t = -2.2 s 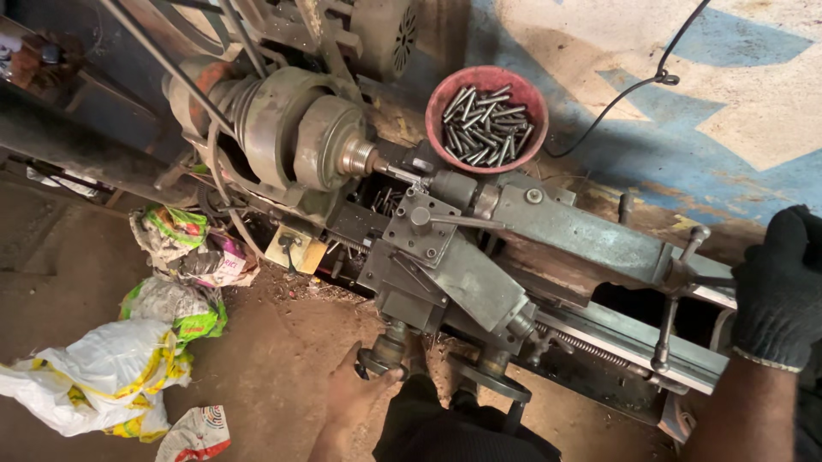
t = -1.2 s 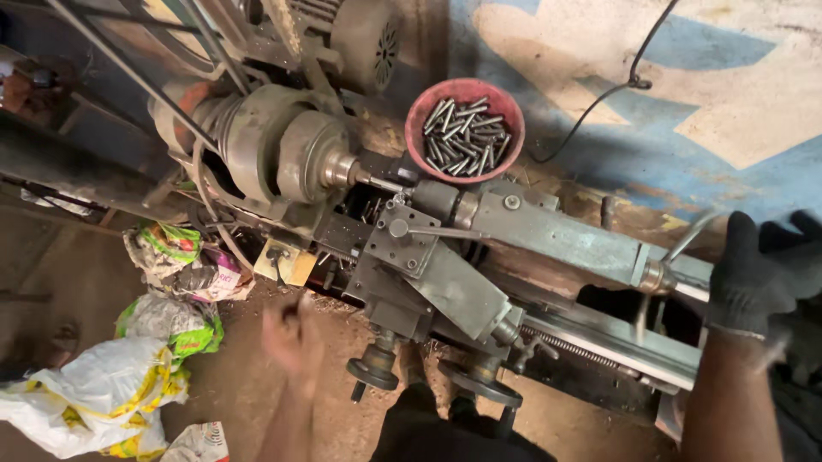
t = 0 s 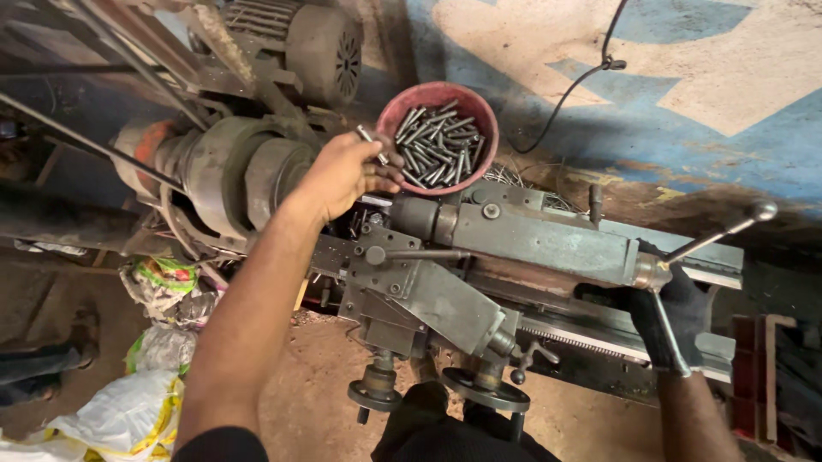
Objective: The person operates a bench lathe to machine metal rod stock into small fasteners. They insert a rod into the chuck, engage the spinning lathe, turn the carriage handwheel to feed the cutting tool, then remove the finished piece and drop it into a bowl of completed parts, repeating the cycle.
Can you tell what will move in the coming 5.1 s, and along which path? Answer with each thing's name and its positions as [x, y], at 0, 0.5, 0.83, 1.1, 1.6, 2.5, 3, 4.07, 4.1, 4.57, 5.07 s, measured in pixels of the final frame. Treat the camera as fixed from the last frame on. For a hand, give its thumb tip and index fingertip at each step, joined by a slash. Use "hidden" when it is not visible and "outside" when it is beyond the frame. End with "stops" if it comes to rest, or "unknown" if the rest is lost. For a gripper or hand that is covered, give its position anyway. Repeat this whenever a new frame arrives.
short metal rod: [372, 145] [376, 201] [379, 203] [378, 201] [359, 200] [359, 200] [359, 200] [359, 200] [359, 200] [359, 200] hidden
left hand: [376, 148]/[386, 142] [353, 207]/[364, 204] [363, 202]/[359, 202] [361, 200]/[358, 200] [296, 333]/[316, 316] [347, 386]/[363, 379] [384, 400]/[374, 377] [323, 402]/[333, 377] [319, 405]/[329, 377] [327, 373]/[340, 363] [322, 287]/[303, 273]
right hand: [630, 280]/[642, 255] [631, 274]/[647, 254] [646, 307]/[647, 291] [716, 337]/[726, 317] [758, 198]/[752, 192] [729, 189]/[722, 191] [728, 187]/[719, 191] [653, 289]/[677, 276] [636, 296]/[658, 282] [638, 226]/[652, 219] [680, 260]/[703, 228]

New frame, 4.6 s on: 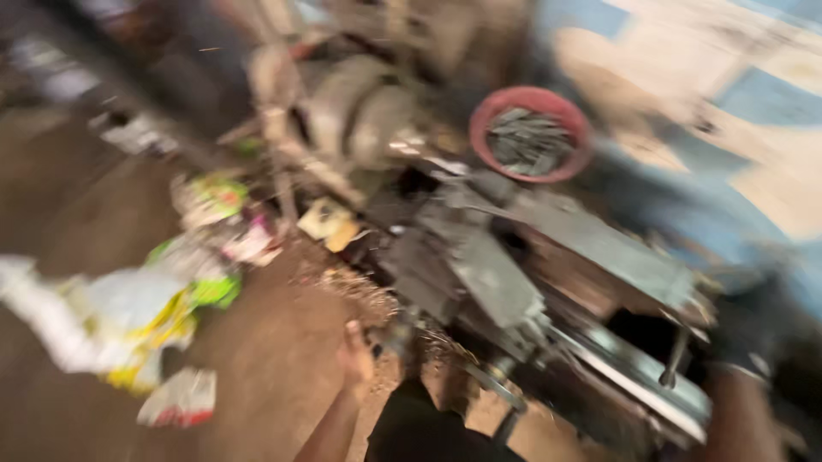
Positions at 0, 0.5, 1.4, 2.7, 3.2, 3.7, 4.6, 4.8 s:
spoked tailstock feed handle: [694, 314] [697, 306] [706, 308] [706, 301] [702, 317] [701, 312] stops
short metal rod: hidden hidden [538, 129] [452, 172] [447, 168] stops
left hand: [352, 315]/[362, 315] [405, 213]/[396, 194] [537, 137]/[540, 125] [435, 178]/[441, 164] [369, 321]/[376, 343] [400, 347]/[403, 344] [409, 361]/[373, 323] [411, 364]/[367, 323]
right hand: [692, 280]/[707, 279] [731, 313]/[764, 287] [706, 314]/[746, 283] [743, 394]/[768, 372] [794, 303]/[804, 305] [812, 272]/[798, 287] [812, 265]/[794, 278] [808, 261]/[791, 271]

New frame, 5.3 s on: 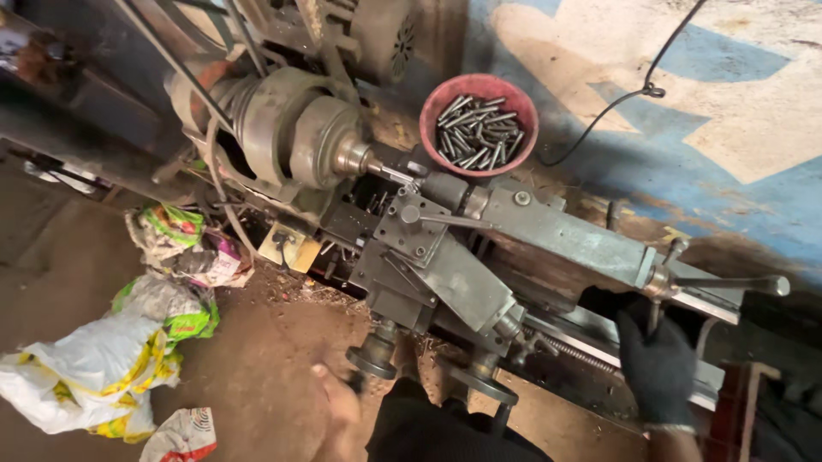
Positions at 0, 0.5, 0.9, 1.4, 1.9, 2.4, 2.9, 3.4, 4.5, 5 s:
short metal rod: hidden hidden hidden [492, 119] [410, 178] [409, 180] [410, 182] [406, 180] [397, 175] [397, 175]
left hand: [323, 357]/[345, 340] [312, 303]/[306, 301] [486, 157]/[475, 147] [501, 124]/[493, 128] [392, 181]/[401, 177] [390, 180]/[394, 179] [393, 180]/[395, 180] [396, 175]/[394, 174] [391, 370]/[390, 366] [368, 362]/[377, 355]
right hand: [641, 315]/[648, 325] [747, 222]/[818, 208] [695, 249]/[741, 220] [690, 257]/[727, 223] [663, 260]/[694, 221] [646, 303]/[650, 311] [710, 270]/[721, 241] [752, 396]/[752, 389] [761, 223]/[757, 218] [759, 224]/[751, 223]

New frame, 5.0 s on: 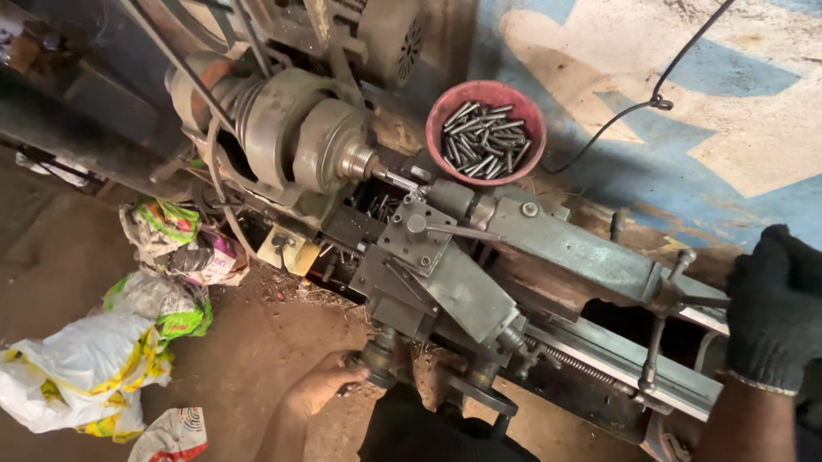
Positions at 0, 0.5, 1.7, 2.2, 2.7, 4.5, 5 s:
short metal rod: hidden hidden hidden hidden [461, 127] [406, 184] [401, 178]
left hand: [366, 370]/[375, 363] [398, 382]/[342, 350] [314, 317]/[307, 311] [455, 137]/[455, 129] [464, 134]/[458, 131] [392, 192]/[396, 177] [345, 338]/[368, 345]
right hand: [768, 244]/[759, 242] [768, 247]/[757, 241] [699, 251]/[773, 240] [704, 279]/[749, 242] [690, 283]/[717, 245] [682, 324]/[716, 302] unknown

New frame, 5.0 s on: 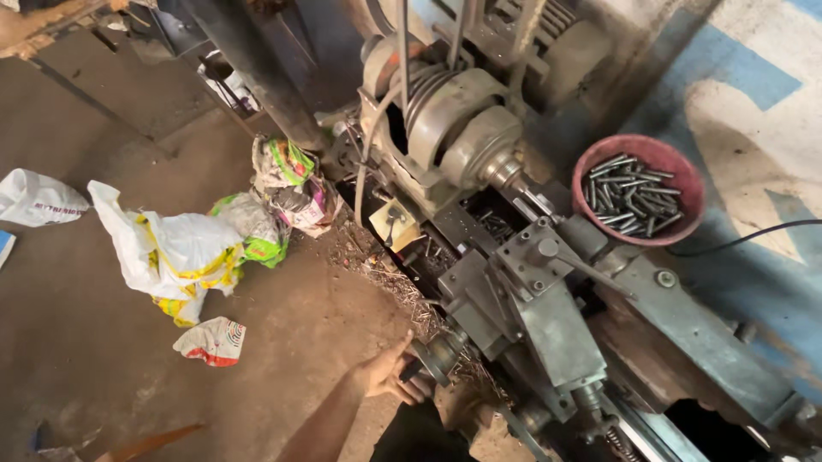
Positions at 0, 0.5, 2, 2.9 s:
left hand: [420, 328]/[432, 344] [458, 389]/[448, 378] [448, 386]/[412, 341] [395, 296]/[394, 291]

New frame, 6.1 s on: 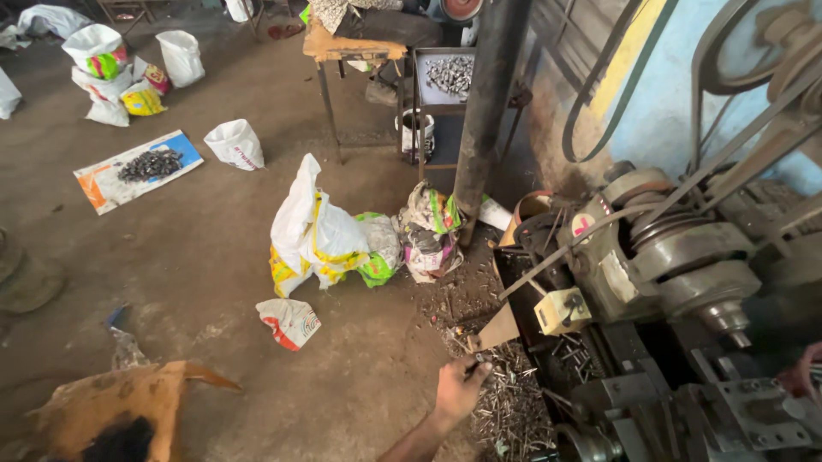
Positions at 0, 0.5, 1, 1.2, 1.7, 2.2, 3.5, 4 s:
short metal rod: [470, 368] [459, 380] [482, 375] [489, 368] [611, 352] [721, 377] [720, 383] [715, 375]
left hand: [489, 361]/[489, 365] [482, 371]/[474, 383] [509, 366]/[502, 373] [514, 367]/[508, 371] [650, 361]/[658, 349] [751, 370]/[753, 372] [741, 370]/[727, 365] [590, 389]/[585, 385]

